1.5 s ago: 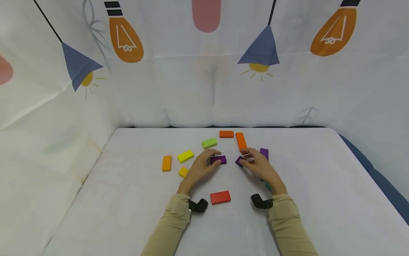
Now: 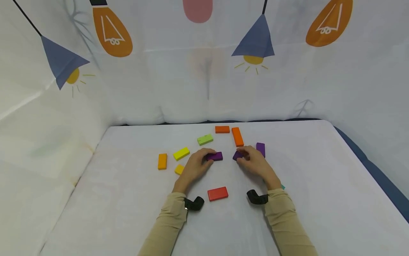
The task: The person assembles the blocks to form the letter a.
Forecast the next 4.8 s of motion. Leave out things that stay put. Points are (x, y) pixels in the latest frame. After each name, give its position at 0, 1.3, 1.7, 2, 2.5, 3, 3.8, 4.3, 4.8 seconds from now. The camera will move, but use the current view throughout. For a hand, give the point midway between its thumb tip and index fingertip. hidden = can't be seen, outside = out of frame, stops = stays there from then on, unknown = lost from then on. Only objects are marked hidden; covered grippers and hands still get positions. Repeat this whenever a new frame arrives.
small dark purple square block: (238, 156) (233, 156) (231, 157) (230, 157) (228, 158) stops
right hand: (239, 156) (233, 155) (231, 157) (230, 157) (229, 158) (227, 159) unknown

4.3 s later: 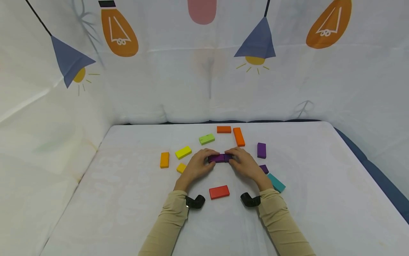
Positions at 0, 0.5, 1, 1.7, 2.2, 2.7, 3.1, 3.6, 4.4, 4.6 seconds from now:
bright yellow block: (183, 152) (183, 152) (183, 152) (183, 152) (183, 152) (185, 151) (186, 151) (187, 151) (192, 153) (194, 154)
left hand: (218, 160) (218, 160) (215, 152) (204, 144) (189, 146) (188, 150) (191, 150) (191, 150) (197, 153) (199, 154)

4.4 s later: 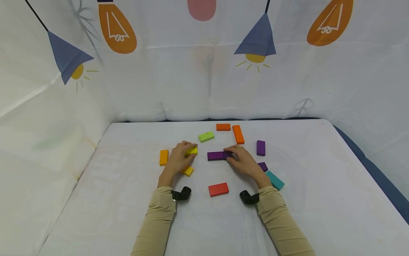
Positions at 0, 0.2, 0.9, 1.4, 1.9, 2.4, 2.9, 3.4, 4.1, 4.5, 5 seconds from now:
bright yellow block: (191, 151) (193, 152) (195, 154) (195, 154) (196, 155) (197, 155) (200, 156) stops

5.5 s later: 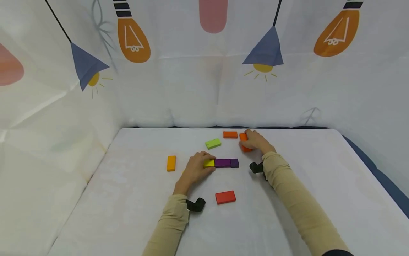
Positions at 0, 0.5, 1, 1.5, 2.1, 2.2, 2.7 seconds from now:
long orange block: (245, 142) (246, 143) (245, 142) (244, 140) (240, 144) (239, 146) (237, 146)
right hand: (245, 137) (246, 138) (246, 137) (244, 135) (241, 140) (240, 141) (237, 141)

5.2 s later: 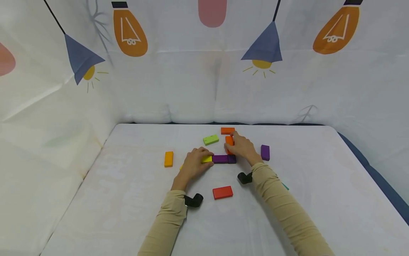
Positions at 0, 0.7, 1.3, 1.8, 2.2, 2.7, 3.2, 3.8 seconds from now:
left hand: (214, 160) (215, 159) (214, 160) (215, 160) (215, 160) (209, 148) (210, 140) (216, 138)
right hand: (230, 140) (232, 151) (232, 154) (233, 154) stops

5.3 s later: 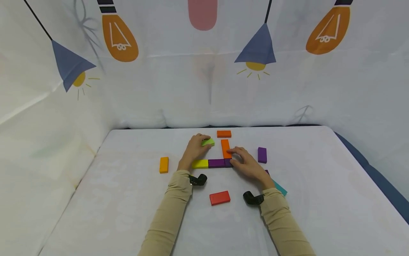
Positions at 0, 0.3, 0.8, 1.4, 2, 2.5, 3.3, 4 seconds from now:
lime green block: (208, 143) (208, 143) (210, 143) (212, 142) (214, 143) stops
left hand: (211, 142) (212, 142) (214, 141) (216, 142) (218, 143) stops

